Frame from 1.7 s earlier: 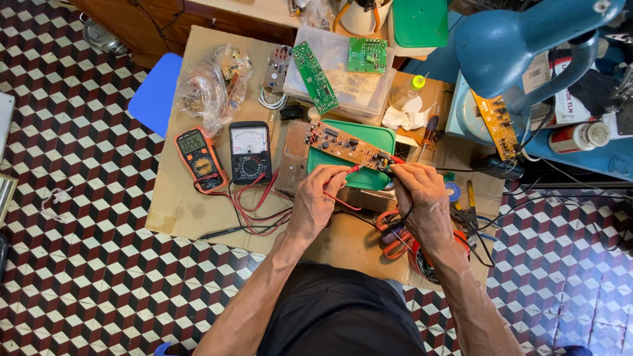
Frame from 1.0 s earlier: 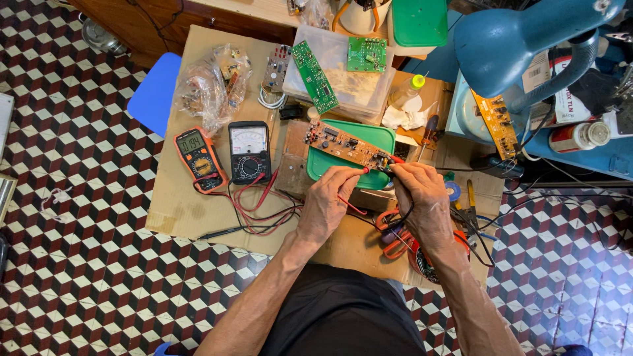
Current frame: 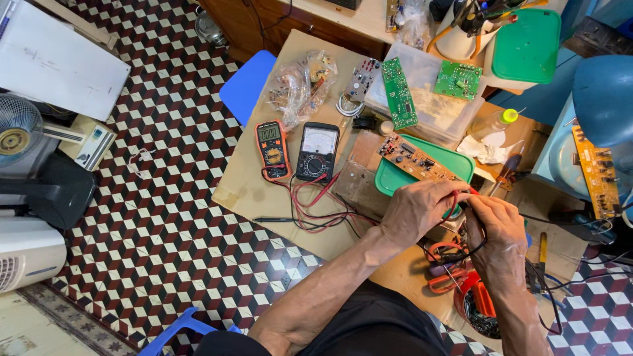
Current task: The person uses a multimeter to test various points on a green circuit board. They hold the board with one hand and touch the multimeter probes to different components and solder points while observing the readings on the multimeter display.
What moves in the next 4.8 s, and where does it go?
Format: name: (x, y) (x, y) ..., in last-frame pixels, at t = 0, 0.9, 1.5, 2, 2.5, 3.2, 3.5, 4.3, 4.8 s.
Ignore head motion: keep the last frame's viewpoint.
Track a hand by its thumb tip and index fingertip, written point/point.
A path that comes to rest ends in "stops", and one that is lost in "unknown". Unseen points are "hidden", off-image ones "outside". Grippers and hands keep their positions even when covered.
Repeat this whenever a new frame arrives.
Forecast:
red multimeter probe: (459, 194) (465, 198) (430, 196) (401, 194) (420, 197) stops
left hand: (463, 199)/(464, 185) (472, 201)/(472, 189) (463, 200)/(462, 181) (399, 196)/(403, 189) (414, 205)/(416, 201) stops

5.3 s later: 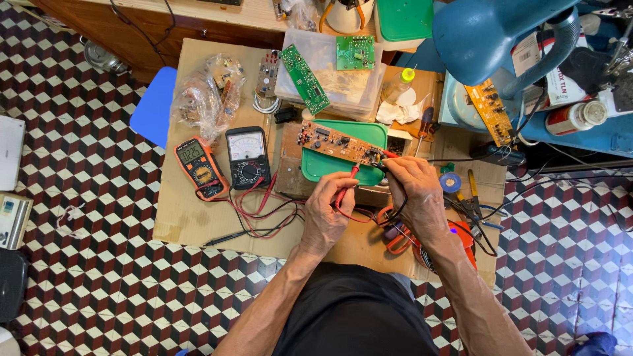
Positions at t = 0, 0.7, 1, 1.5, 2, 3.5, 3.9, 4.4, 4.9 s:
red multimeter probe: (351, 176) (351, 176) (352, 176) (349, 174) (350, 166) (350, 168) (343, 164) (348, 162) (360, 161)
left hand: (352, 189)/(351, 182) (350, 190)/(352, 182) (350, 189)/(352, 182) (346, 188)/(344, 179) (348, 179)/(348, 171) (356, 171)/(351, 162) (352, 166)/(347, 160) (357, 163)/(352, 157) (367, 163)/(363, 157)

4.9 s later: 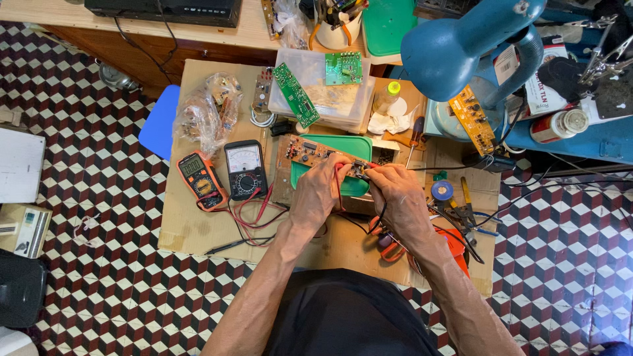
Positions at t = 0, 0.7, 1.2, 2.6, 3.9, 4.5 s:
red multimeter probe: (341, 166) (333, 165) (330, 164) (331, 165) (325, 172) (307, 238)
black multimeter probe: (370, 179) (370, 179) (371, 180) (370, 178) (367, 191) (339, 242)
left hand: (348, 168)/(344, 163) (342, 167)/(339, 161) (340, 166)/(339, 162) (342, 167)/(342, 161) (334, 174)/(330, 167) (311, 235)/(310, 228)
right hand: (371, 186)/(368, 170) (369, 186)/(368, 170) (370, 185)/(369, 169) (370, 184)/(368, 168) (367, 202)/(367, 184) (341, 248)/(336, 231)

